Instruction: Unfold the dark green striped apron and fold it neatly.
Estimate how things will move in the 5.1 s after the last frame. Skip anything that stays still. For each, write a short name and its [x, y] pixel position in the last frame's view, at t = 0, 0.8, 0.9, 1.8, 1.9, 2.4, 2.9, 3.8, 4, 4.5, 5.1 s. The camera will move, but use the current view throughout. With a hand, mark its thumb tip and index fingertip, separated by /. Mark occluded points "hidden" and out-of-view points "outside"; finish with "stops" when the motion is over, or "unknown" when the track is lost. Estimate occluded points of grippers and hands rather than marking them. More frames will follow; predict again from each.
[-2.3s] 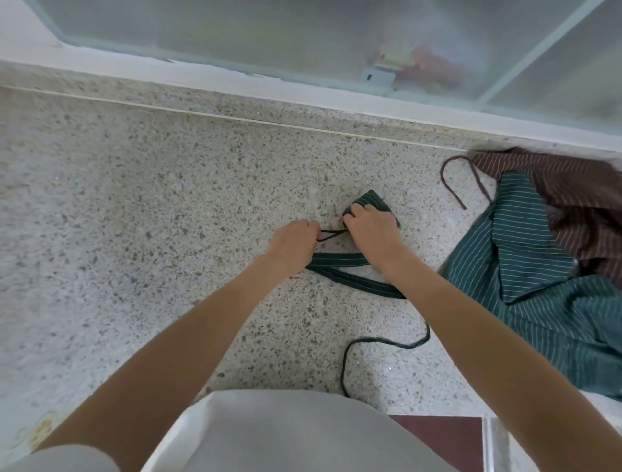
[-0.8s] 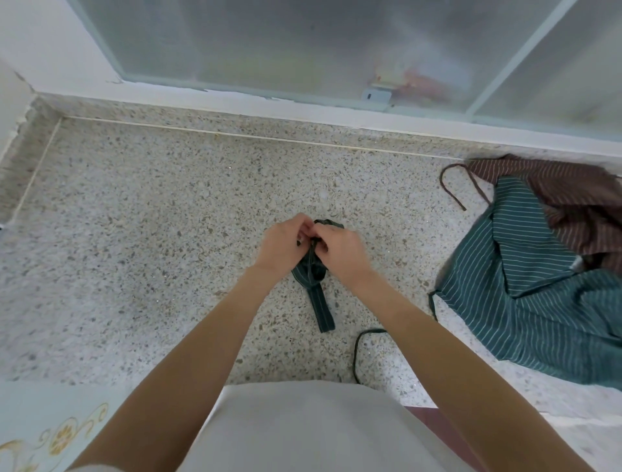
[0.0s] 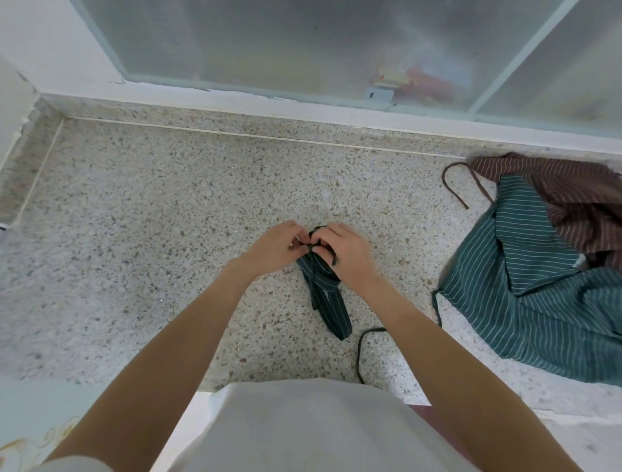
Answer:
rolled dark green striped apron: [321, 265] [306, 256] [307, 257] [312, 260] [320, 265] [402, 372] outside hidden hidden hidden hidden
left hand: [306, 247]/[306, 244] [267, 248]/[271, 247] [267, 247]/[270, 246] [321, 317]/[323, 299] [340, 313]/[338, 302] [465, 399]/[487, 392] outside unknown
right hand: [317, 247]/[315, 242] [326, 256]/[325, 250] [331, 259]/[332, 252] [347, 315]/[347, 322] [370, 309]/[369, 317] [506, 465]/[516, 428] outside unknown

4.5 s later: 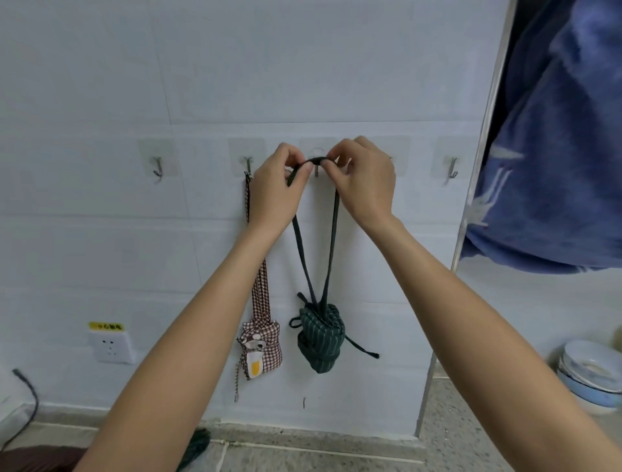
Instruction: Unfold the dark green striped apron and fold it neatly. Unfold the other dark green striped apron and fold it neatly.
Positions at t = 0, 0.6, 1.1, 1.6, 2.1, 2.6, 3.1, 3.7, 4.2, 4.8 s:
rolled dark green striped apron: [321, 334] [314, 342] [316, 356] [319, 343] [327, 333] [327, 333] hidden hidden hidden hidden
dark green striped apron: [194, 446] [194, 446] [194, 446] [194, 446] [194, 446] [194, 446] outside outside hidden hidden
left hand: [309, 164]/[303, 164] [298, 234]/[304, 224] [302, 336]/[302, 324] [295, 336]/[294, 329] [276, 365]/[275, 355] outside outside outside unknown
right hand: [325, 160]/[330, 163] [343, 233]/[343, 225] [327, 350]/[332, 336] [320, 340]/[329, 323] [317, 369]/[312, 359] outside outside outside outside outside

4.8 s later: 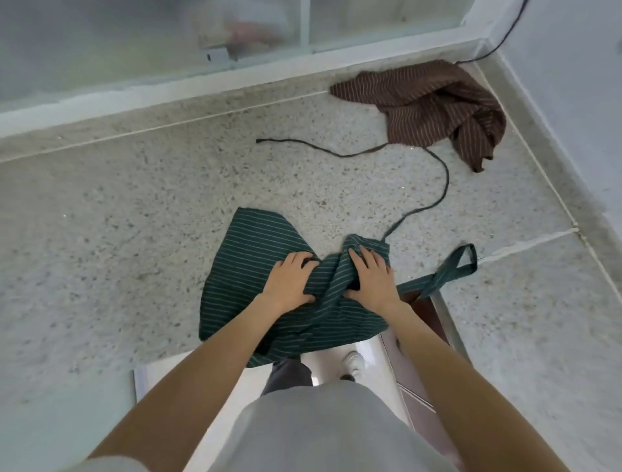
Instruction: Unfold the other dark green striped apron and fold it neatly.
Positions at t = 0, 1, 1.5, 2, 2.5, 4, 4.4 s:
dark green striped apron: [296, 297] [300, 465] outside outside outside [131, 220] [127, 232]
left hand: [316, 295]/[317, 258] [246, 412]/[258, 409] outside outside [26, 390]/[29, 386] [61, 159]/[57, 147] [80, 178]/[69, 156]
right hand: [342, 290]/[352, 246] [347, 428]/[345, 402] [350, 469]/[353, 459] [310, 444]/[311, 420] [252, 349]/[259, 335] [173, 125]/[174, 106] [137, 167]/[153, 147]

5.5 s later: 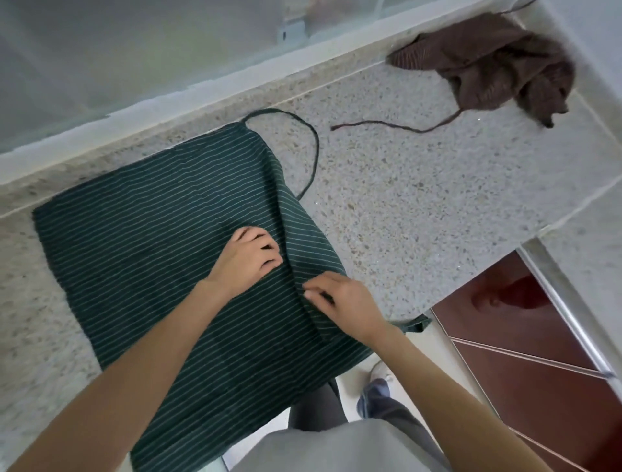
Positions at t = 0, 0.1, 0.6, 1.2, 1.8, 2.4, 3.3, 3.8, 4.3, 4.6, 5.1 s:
dark green striped apron: [199, 282] [196, 284] [192, 281] [188, 277] [234, 245] [287, 243] [283, 258] [285, 255] [285, 255] [269, 269] [256, 276]
left hand: [280, 260]/[280, 263] [278, 256]/[280, 253] [276, 248]/[277, 227] [286, 219]/[279, 224] [345, 180]/[346, 154] [427, 218]/[404, 193] [402, 204]/[394, 200] [434, 234]/[420, 205] [317, 361]/[315, 353] [325, 389]/[288, 355] [306, 397]/[297, 353]
right hand: [306, 289]/[304, 283] [329, 264]/[328, 252] [299, 268]/[296, 265] [314, 236]/[316, 234] [413, 163]/[393, 148] [443, 219]/[440, 191] [427, 211]/[428, 176] [480, 231]/[468, 213] [381, 347]/[366, 347] [353, 362]/[333, 321] [366, 373]/[346, 343]

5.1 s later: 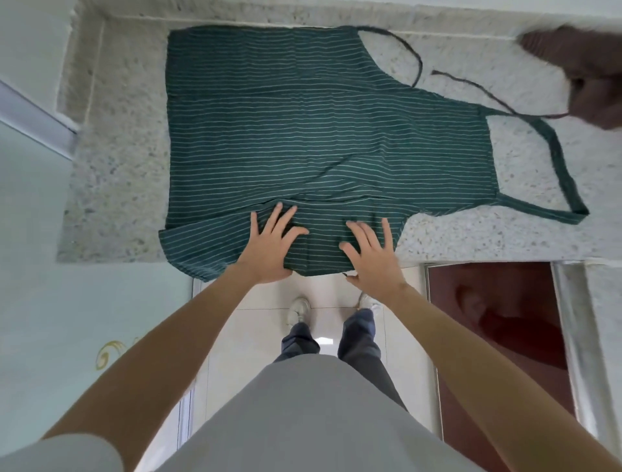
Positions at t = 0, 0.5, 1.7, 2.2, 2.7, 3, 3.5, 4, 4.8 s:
dark green striped apron: [306, 151] [306, 155] [301, 150] [294, 131] [291, 141] [292, 135] [288, 127] [281, 114] [301, 135]
left hand: [294, 268]/[305, 230] [232, 271]/[248, 255] [194, 86]/[191, 82] [209, 47]/[210, 52] [218, 71]/[216, 68] [217, 68]/[215, 66] [213, 56]/[205, 55] [341, 127]/[341, 98] [384, 131]/[376, 128]
right hand: [352, 284]/[349, 248] [376, 274]/[368, 258] [406, 77]/[409, 81] [367, 35]/[373, 41] [344, 70]/[347, 60] [347, 53]/[349, 46] [353, 51]/[356, 45] [405, 126]/[411, 111] [443, 163]/[443, 157]

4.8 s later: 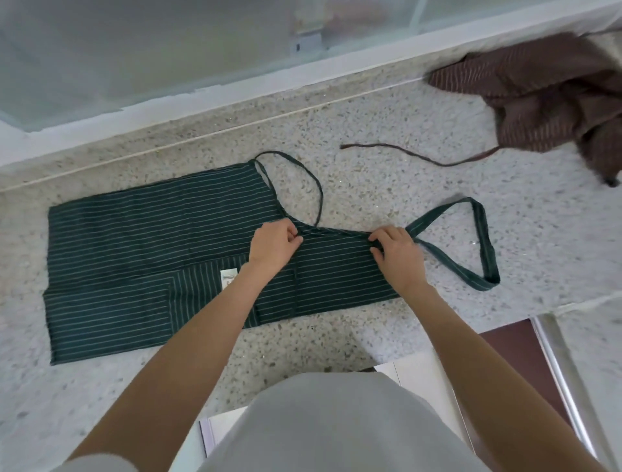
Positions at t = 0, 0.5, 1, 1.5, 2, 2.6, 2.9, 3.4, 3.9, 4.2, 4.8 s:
dark green striped apron: [219, 263] [223, 261] [226, 259] [224, 260] [206, 278] [197, 233] [207, 229] [197, 229] [199, 248] [209, 244] [203, 243]
left hand: [303, 236]/[294, 231] [328, 242]/[320, 213] [286, 273]/[286, 244] [208, 345]/[192, 303] [123, 340]/[131, 333] [90, 229]/[96, 226] [101, 230]/[101, 231] [197, 217]/[195, 201] [231, 251]/[228, 222] [227, 261]/[227, 230] [175, 258]/[171, 241]
right hand: [375, 248]/[373, 240] [382, 240]/[387, 239] [404, 235]/[391, 221] [256, 329]/[246, 313] [272, 316]/[268, 302] [238, 178]/[246, 179] [247, 176]/[248, 171] [261, 185]/[259, 180] [364, 223]/[375, 234] [373, 206]/[385, 210] [225, 250]/[226, 248]

